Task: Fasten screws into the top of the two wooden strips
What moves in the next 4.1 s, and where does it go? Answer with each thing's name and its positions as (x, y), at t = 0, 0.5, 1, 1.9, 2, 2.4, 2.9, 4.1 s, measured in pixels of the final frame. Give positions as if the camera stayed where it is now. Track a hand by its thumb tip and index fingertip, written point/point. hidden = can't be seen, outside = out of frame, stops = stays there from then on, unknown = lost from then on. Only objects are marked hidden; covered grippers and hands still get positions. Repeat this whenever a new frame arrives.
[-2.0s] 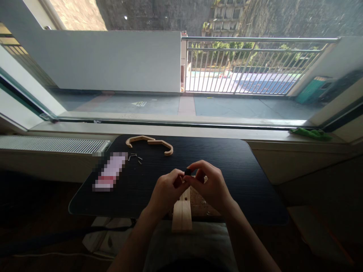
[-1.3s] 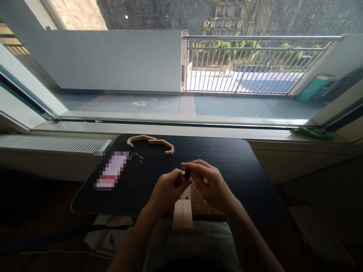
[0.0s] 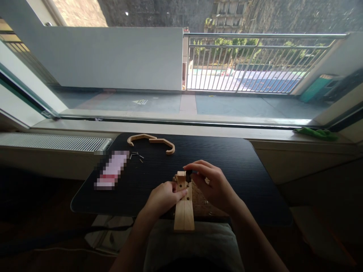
left hand: (184, 190)/(176, 198) (176, 182)/(174, 190) (178, 184)/(178, 173) (176, 182)/(178, 175) stops

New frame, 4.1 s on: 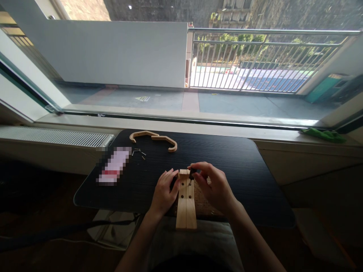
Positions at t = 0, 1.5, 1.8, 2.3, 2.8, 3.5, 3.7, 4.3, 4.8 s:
left hand: (178, 180)/(180, 173) (178, 180)/(180, 173) (179, 180)/(180, 173) (178, 180)/(180, 173) (178, 179)/(180, 173) (178, 179)/(180, 172) (178, 180)/(180, 172) (188, 177)/(191, 172) (198, 172)/(195, 171)

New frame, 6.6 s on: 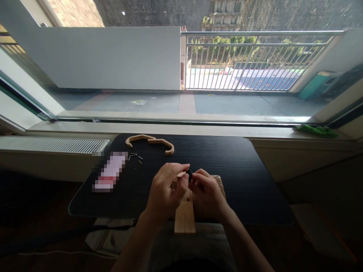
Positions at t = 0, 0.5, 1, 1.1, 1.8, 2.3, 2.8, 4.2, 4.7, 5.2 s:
left hand: (184, 174)/(191, 169) (194, 177)/(189, 172) (195, 178)/(190, 173) (195, 179)/(190, 172) (194, 179)/(191, 174) (192, 178)/(191, 173) (191, 176)/(190, 157) (193, 180)/(189, 177) stops
right hand: (187, 183)/(185, 182) (189, 182)/(189, 183) (187, 181)/(192, 184) (187, 181)/(193, 185) (191, 184)/(186, 184) (189, 183)/(187, 185) (188, 183)/(185, 182) (202, 176)/(193, 168) (197, 176)/(185, 179) (193, 175)/(193, 181)

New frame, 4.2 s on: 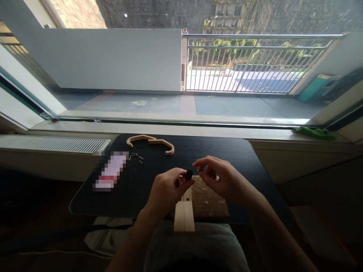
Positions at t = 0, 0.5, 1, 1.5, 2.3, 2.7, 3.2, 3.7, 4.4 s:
right hand: (201, 175)/(192, 168) (196, 175)/(185, 178) (193, 175)/(192, 181) (193, 174)/(190, 178) (191, 173)/(191, 174) (188, 174)/(195, 174) (186, 173)/(196, 174) (185, 172)/(198, 172) (192, 171)/(191, 176)

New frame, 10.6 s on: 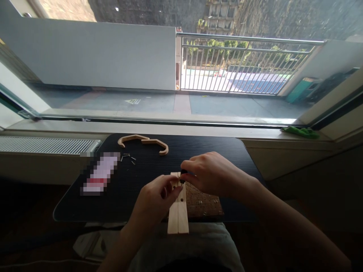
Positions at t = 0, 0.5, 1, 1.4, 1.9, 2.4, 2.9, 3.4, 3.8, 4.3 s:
left hand: (179, 187)/(179, 183) (182, 181)/(181, 180) (184, 181)/(181, 181) (183, 180)/(180, 184) (183, 182)/(179, 188) (184, 181)/(180, 187) (184, 182)/(177, 191) (185, 182)/(179, 191) (183, 183)/(182, 179) (184, 181)/(181, 184)

